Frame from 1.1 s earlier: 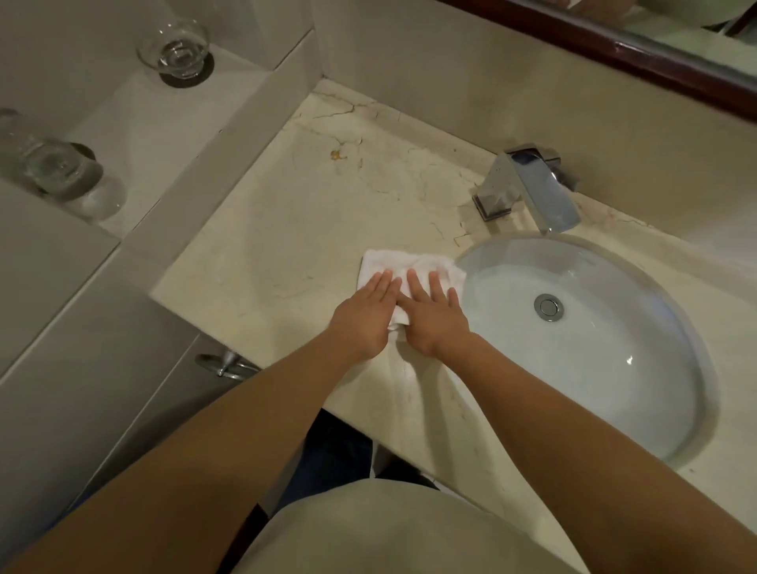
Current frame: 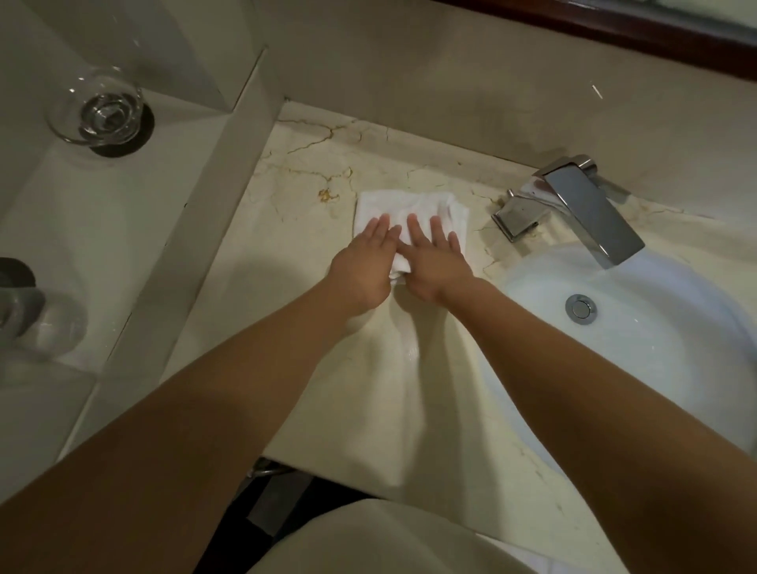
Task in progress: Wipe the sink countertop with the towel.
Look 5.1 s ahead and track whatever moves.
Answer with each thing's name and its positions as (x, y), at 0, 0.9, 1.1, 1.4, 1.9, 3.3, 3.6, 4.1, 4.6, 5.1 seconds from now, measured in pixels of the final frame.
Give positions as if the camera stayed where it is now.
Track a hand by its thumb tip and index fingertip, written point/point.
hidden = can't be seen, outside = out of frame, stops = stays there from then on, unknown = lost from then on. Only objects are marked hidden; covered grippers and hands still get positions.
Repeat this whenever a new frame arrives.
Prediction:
white folded towel: (409, 227) (415, 439) (414, 467) (396, 462) (318, 425) (259, 268) (272, 239) (275, 226) (273, 228) (314, 288)
left hand: (386, 267)/(393, 218) (410, 495)/(394, 436) (410, 529)/(390, 468) (393, 521)/(371, 463) (320, 477)/(288, 428) (244, 288)/(239, 239) (256, 255)/(250, 207) (262, 251)/(261, 207) (269, 282)/(267, 241) (314, 334)/(300, 298)
right hand: (394, 271)/(393, 225) (432, 482)/(395, 437) (433, 509)/(391, 466) (414, 510)/(375, 462) (336, 469)/(297, 430) (264, 285)/(248, 249) (273, 254)/(259, 218) (278, 290)/(269, 227) (292, 256)/(280, 248) (330, 316)/(327, 307)

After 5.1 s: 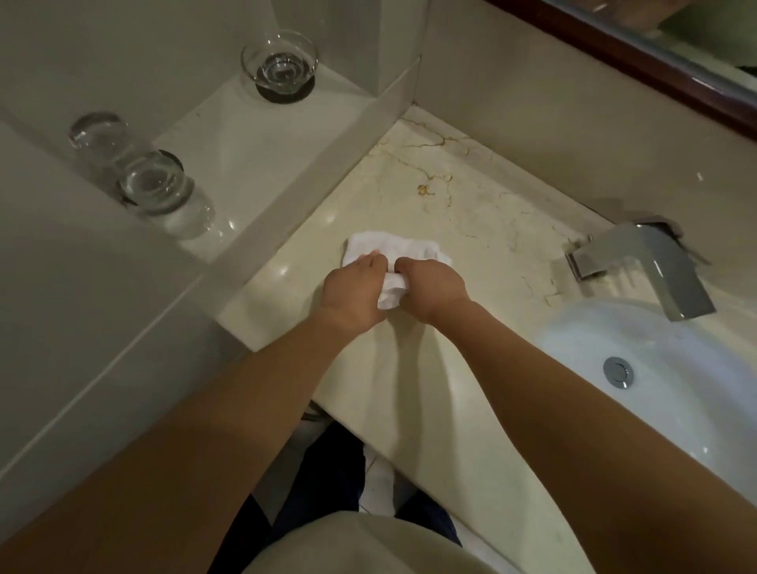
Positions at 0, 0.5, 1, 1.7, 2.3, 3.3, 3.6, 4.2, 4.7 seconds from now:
white folded towel: (394, 260) (453, 370) (481, 441) (567, 557) outside outside outside outside outside
left hand: (380, 301)/(378, 266) (431, 411)/(442, 365) (458, 494)/(477, 431) outside/(563, 547) outside outside outside outside outside
right hand: (400, 289)/(399, 282) (474, 404)/(458, 384) (508, 482)/(484, 459) outside/(569, 562) outside outside outside outside outside

